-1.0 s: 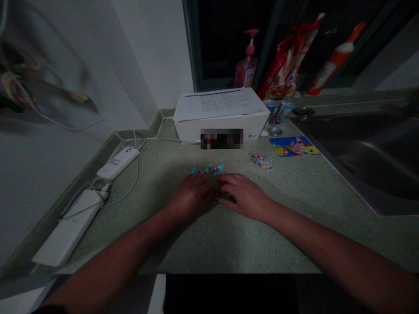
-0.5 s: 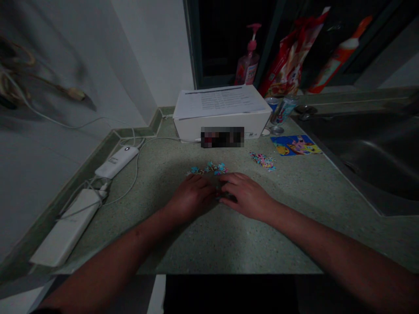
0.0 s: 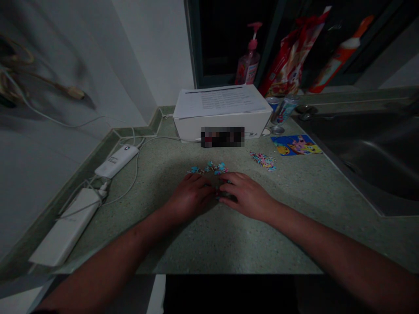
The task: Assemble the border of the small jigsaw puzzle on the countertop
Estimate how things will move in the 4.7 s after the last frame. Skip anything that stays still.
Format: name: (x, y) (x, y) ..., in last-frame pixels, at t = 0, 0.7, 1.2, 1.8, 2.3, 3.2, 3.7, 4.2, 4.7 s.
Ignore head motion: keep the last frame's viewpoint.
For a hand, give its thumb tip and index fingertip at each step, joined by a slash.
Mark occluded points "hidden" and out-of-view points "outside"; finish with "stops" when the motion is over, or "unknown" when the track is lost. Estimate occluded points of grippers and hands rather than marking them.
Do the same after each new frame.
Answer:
left hand: (213, 193)/(215, 194) (202, 184)/(205, 184) (191, 180)/(192, 182) (194, 182)/(194, 180) (202, 175)/(205, 175) (211, 181)/(215, 180) (212, 182)/(215, 180) (207, 179)/(209, 180) (210, 191)/(213, 189)
right hand: (220, 199)/(219, 194) (221, 198)/(216, 194) (223, 195)/(216, 192) (223, 195)/(217, 192) (222, 197)/(217, 195) (222, 198)/(219, 196) (222, 198)/(219, 196) (225, 192)/(218, 189) (227, 183)/(221, 175)

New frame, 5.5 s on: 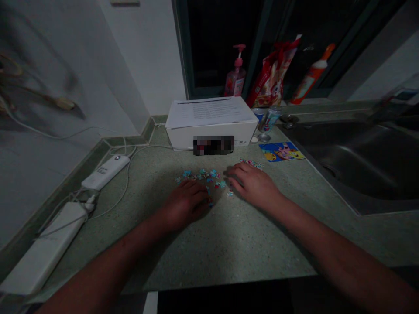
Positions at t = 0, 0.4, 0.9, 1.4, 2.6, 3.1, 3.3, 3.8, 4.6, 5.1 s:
white and dark blue puzzle piece: (230, 194) (230, 194) (228, 190) (230, 193) hidden hidden hidden hidden (233, 182) (232, 183)
left hand: (208, 204)/(211, 202) (210, 207)/(213, 207) (210, 210)/(211, 210) (179, 184)/(179, 184) (183, 199)/(183, 200) (190, 195)/(195, 195) (189, 193)/(195, 191) (197, 195)/(200, 197) (193, 192)/(198, 190) (199, 198)/(205, 196)
right hand: (230, 179)/(226, 177) (234, 181)/(234, 184) (229, 189)/(231, 192) (232, 195)/(230, 194) (229, 187)/(230, 191) (218, 187)/(215, 181) (218, 187)/(215, 183) (220, 188)/(215, 184) (238, 174)/(232, 174) (237, 183)/(228, 182)

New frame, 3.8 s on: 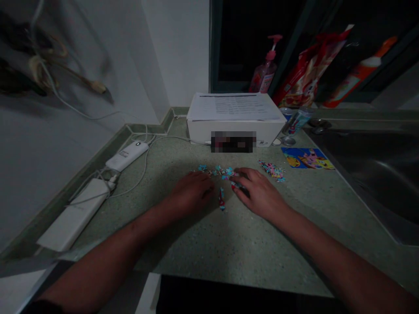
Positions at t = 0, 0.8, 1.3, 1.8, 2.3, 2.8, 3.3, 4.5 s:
left hand: (210, 190)/(212, 192) (206, 186)/(211, 185) (212, 193)/(218, 192) (222, 205)/(222, 205) (221, 201)/(220, 201) (207, 182)/(211, 180) (199, 174)/(201, 171) (200, 174)/(205, 168)
right hand: (235, 186)/(229, 181) (255, 175)/(247, 174) (252, 184)/(242, 182) (248, 183)/(239, 181) (225, 186)/(219, 175) (228, 188)/(221, 178) (236, 185)/(230, 177) (244, 184)/(236, 183)

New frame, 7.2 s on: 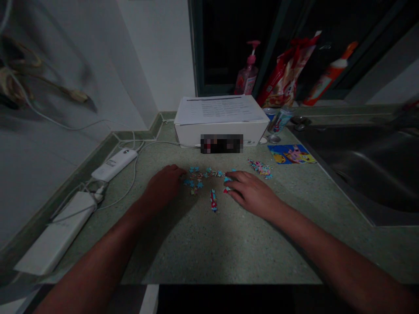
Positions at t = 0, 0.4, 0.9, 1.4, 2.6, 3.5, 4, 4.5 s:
left hand: (179, 177)/(187, 176) (210, 201)/(213, 204) (191, 182)/(195, 183) (191, 189)/(194, 188) (194, 190)/(197, 190) stops
right hand: (230, 190)/(224, 188) (231, 190)/(227, 192) (233, 192)/(231, 195) (234, 193)/(231, 196) (242, 180)/(238, 182) (260, 168)/(252, 168) (262, 170)/(256, 171) (262, 169)/(255, 165)

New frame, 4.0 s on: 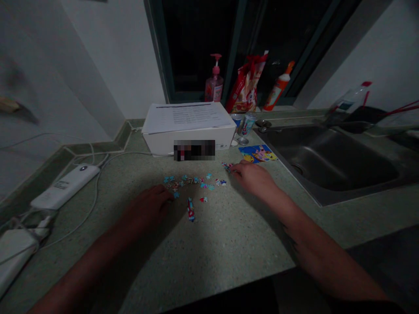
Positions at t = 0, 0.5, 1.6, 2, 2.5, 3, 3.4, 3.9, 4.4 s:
left hand: (169, 203)/(174, 204) (169, 203)/(175, 204) (169, 203)/(175, 204) (169, 202)/(174, 204) (167, 203)/(173, 205) (165, 199)/(169, 199) (175, 199)/(181, 188) (174, 198)/(179, 187) (186, 207)/(189, 191)
right hand: (235, 172)/(230, 173) (235, 171)/(229, 167) (237, 171)/(235, 171) (237, 172)/(232, 169) (237, 173)/(231, 175) (237, 173)/(232, 175) (233, 177)/(227, 178) (225, 182)/(219, 182) (207, 190)/(201, 184)

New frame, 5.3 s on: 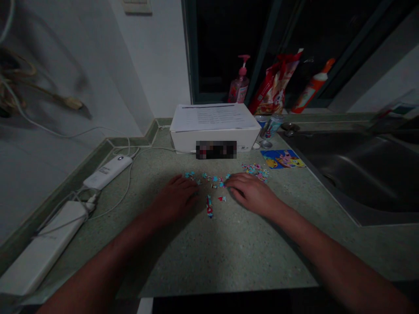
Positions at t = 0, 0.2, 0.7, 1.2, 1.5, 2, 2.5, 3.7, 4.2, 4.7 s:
left hand: (196, 196)/(200, 195) (192, 192)/(197, 191) (187, 190)/(192, 189) (176, 191)/(179, 192) (172, 190)/(175, 193) (172, 191)/(175, 194) (166, 193)/(168, 198) (203, 208)/(206, 209) (210, 217)/(212, 217) (204, 204)/(205, 206)
right hand: (232, 188)/(224, 189) (231, 189)/(224, 190) (226, 188)/(219, 184) (232, 189)/(224, 187) (233, 188)/(226, 186) (227, 198)/(224, 199) (230, 197)/(220, 197) (227, 199)/(225, 201) (227, 201)/(226, 202) (229, 197)/(226, 197)

